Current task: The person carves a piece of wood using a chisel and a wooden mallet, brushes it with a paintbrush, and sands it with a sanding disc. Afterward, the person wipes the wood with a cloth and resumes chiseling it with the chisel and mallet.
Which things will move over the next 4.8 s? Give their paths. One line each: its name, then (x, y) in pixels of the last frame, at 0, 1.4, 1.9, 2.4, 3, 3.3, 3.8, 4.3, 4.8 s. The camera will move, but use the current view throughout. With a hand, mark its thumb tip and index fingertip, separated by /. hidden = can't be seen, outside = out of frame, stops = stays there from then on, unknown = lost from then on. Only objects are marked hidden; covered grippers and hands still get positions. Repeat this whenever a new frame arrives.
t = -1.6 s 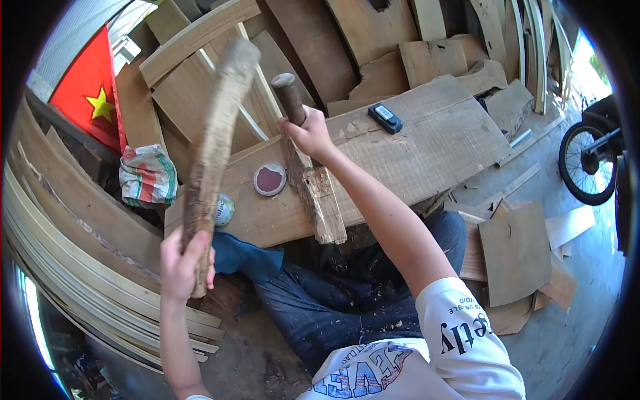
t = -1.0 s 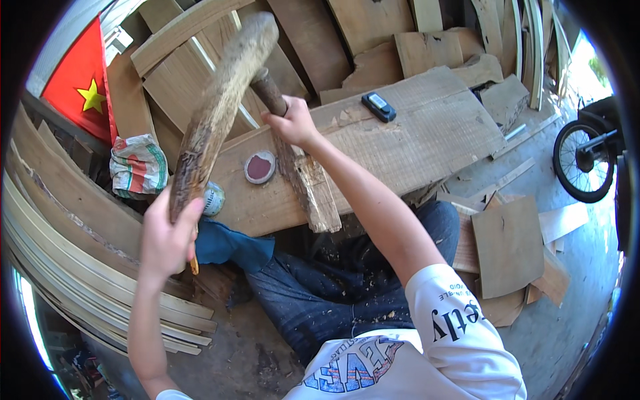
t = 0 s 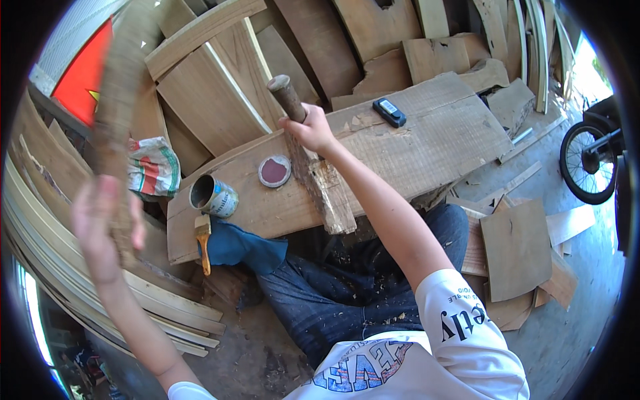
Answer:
wooden club mallet: (114, 125) (129, 137) (225, 121) (205, 225) (262, 243) (266, 244) (265, 247) (271, 246) (271, 243)
wide metal chisel: (301, 118) (294, 124) (286, 126) (325, 116) (384, 149) (365, 144) (287, 128) (363, 134) (443, 282)
left hand: (98, 176)/(119, 168) (120, 189)/(148, 186) (204, 201)/(209, 205) (251, 305)/(243, 290) (278, 298)/(273, 297) (282, 286)/(271, 289) stops
right hand: (278, 122)/(290, 124) (274, 128)/(284, 127) (268, 134)/(276, 132) (302, 122)/(307, 126) (368, 146)/(377, 158) (340, 141)/(354, 150) (267, 132)/(281, 133) (360, 117)/(369, 134) (523, 289)/(526, 279)

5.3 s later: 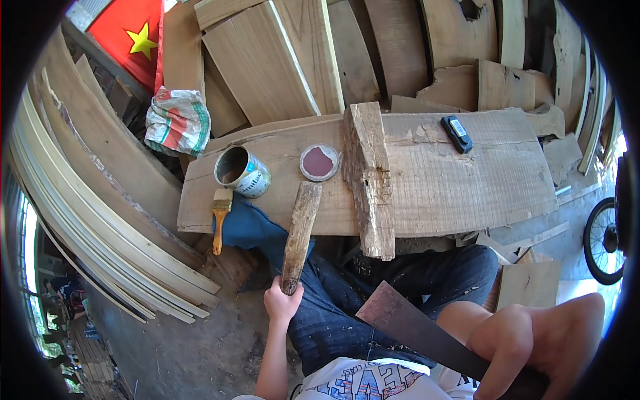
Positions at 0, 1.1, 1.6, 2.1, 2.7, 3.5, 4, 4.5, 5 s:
wooden club mallet: (300, 236) (298, 237) (298, 237) (297, 237) (297, 237) (295, 240) (293, 238) (222, 117) (268, 133)
wide metal chisel: (485, 370) (404, 252) (426, 243) (390, 269) (448, 184) (376, 133) (354, 157) (352, 163) (350, 166)
rough notched wood piece: (369, 179) (369, 177) (378, 171) (364, 179) (359, 183) (356, 182) (357, 216) (359, 216) (355, 223)
left hand: (301, 282)/(289, 283) (299, 284)/(288, 285) (300, 284)/(289, 284) (299, 284)/(288, 286) (299, 283)/(288, 284) (299, 288)/(289, 280) (299, 288)/(291, 279) (227, 148)/(217, 114) (271, 144)/(267, 117)

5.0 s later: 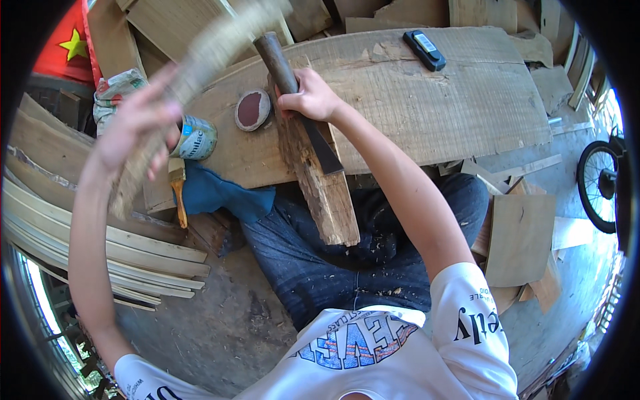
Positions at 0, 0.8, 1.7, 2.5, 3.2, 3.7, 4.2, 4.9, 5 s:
wooden club mallet: (180, 92) (156, 111) (176, 114) (133, 133) (147, 135) (170, 104) (167, 111) (167, 123) (166, 122)
wide metal chisel: (295, 100) (298, 104) (298, 111) (299, 120) (304, 107) (299, 109) (297, 116) (292, 87) (290, 87)
left hand: (178, 105)/(181, 74) (166, 98)/(170, 59) (179, 116)/(185, 73) (152, 112)/(152, 66) (151, 137)/(148, 80) (197, 89)/(199, 48) (196, 96)/(206, 34) (165, 193)/(144, 123) (164, 195)/(144, 126)
right hand: (278, 103)/(282, 102) (280, 110)/(284, 105) (278, 112)/(283, 107) (278, 114)/(281, 105) (284, 88)/(288, 82) (281, 95)/(285, 89) (274, 103)/(280, 94) (271, 67)/(255, 54) (270, 75)/(253, 58)

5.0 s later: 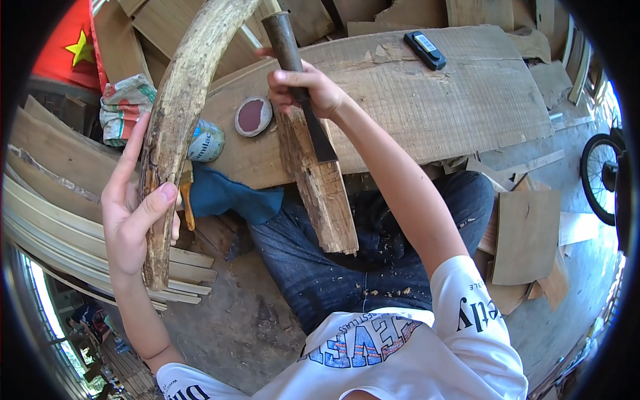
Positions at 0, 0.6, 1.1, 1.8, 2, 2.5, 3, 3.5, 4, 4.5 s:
wooden club mallet: (177, 115) (197, 104) (172, 75) (157, 92) (125, 80) (169, 111) (119, 106) (155, 122) (125, 115) (154, 118)
wide metal chisel: (297, 86) (300, 98) (299, 97) (293, 104) (296, 105) (293, 111) (296, 107) (295, 117) (297, 121) (302, 112)
rough notched wood piece: (314, 166) (315, 170) (315, 169) (312, 174) (314, 174) (313, 179) stops
left hand: (174, 186)/(155, 120) (188, 169)/(168, 111) (192, 64)/(195, 28) (198, 66)/(205, 21) (153, 36)/(171, 14) (170, 86)/(182, 49) (163, 64)/(177, 28) (164, 80)/(172, 41) (137, 85)/(144, 54) (149, 121)/(152, 74)
right hand: (277, 74)/(260, 59) (284, 98)/(288, 99) (283, 103)/(292, 105) (279, 108)/(283, 107) (279, 106)/(284, 106) (276, 114)/(281, 112) (278, 108)/(282, 108) (276, 116)/(282, 116) (276, 113)/(284, 112) (286, 106)/(288, 102)

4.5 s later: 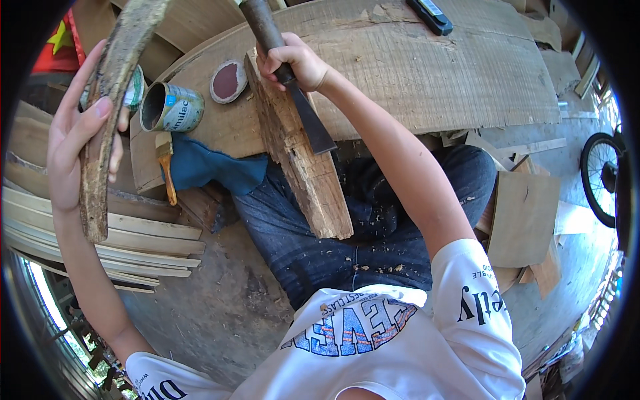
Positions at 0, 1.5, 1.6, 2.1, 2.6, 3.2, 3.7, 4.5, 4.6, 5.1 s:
wooden club mallet: (110, 95) (215, 136) (218, 127) (247, 111) stops
wide metal chisel: (283, 72) (338, 47) (361, 47) (371, 42) (433, 77) (454, 80) (287, 42) (470, 126) stops
rough notched wood piece: (299, 148) (326, 113) (343, 115) (325, 78) (323, 105) (328, 105) (303, 113) (344, 91) (348, 91) (344, 55)
left hand: (101, 101)/(109, 48) (238, 180)/(200, 157) (243, 166)/(203, 145) (344, 149)/(310, 119) (331, 166)/(318, 130) (340, 177)/(317, 135) (327, 178)/(315, 149) (355, 155)/(330, 165) (348, 172)/(329, 178) (340, 145)/(336, 141)
right hand: (265, 66)/(268, 62) (327, 36)/(332, 40) (350, 35)/(355, 38) (360, 22)/(366, 24) (477, 42)/(464, 59) (490, 2)/(466, 22) (240, 20)/(267, 31) (510, 104)/(494, 108) (501, 101)/(485, 99) (487, 102)/(477, 107)

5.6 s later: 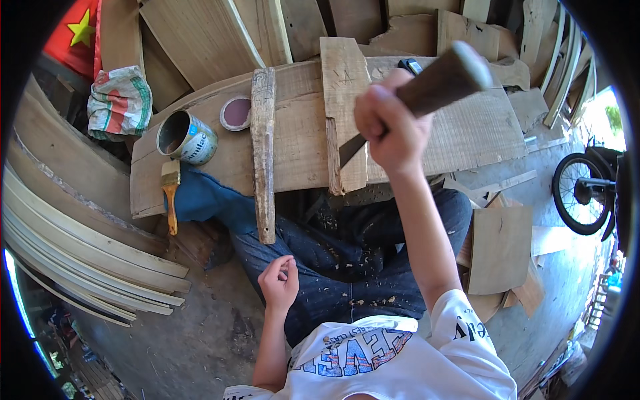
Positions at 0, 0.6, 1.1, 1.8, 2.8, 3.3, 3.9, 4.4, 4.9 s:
wooden club mallet: (263, 154) (263, 154) (264, 144) (262, 147) (281, 163) (240, 151) (64, 196) hidden hidden
wide metal chisel: (400, 108) (326, 146) (373, 98) (370, 133) (344, 105) (329, 111) (309, 111) (321, 104) (313, 108)
left hand: (293, 260)/(292, 257) (254, 201)/(238, 193) (283, 195)/(255, 179) (284, 189)/(252, 179) (236, 303)/(213, 249) (209, 282)/(176, 223) (153, 271)/(145, 230) unknown
right hand: (375, 90)/(385, 106) (293, 152)/(308, 149) (339, 99)/(352, 105) (333, 141)/(350, 139) (316, 115)/(324, 109) (294, 122)/(299, 113) (291, 128)/(288, 113) (296, 121)/(299, 107) (291, 126)/(292, 114)

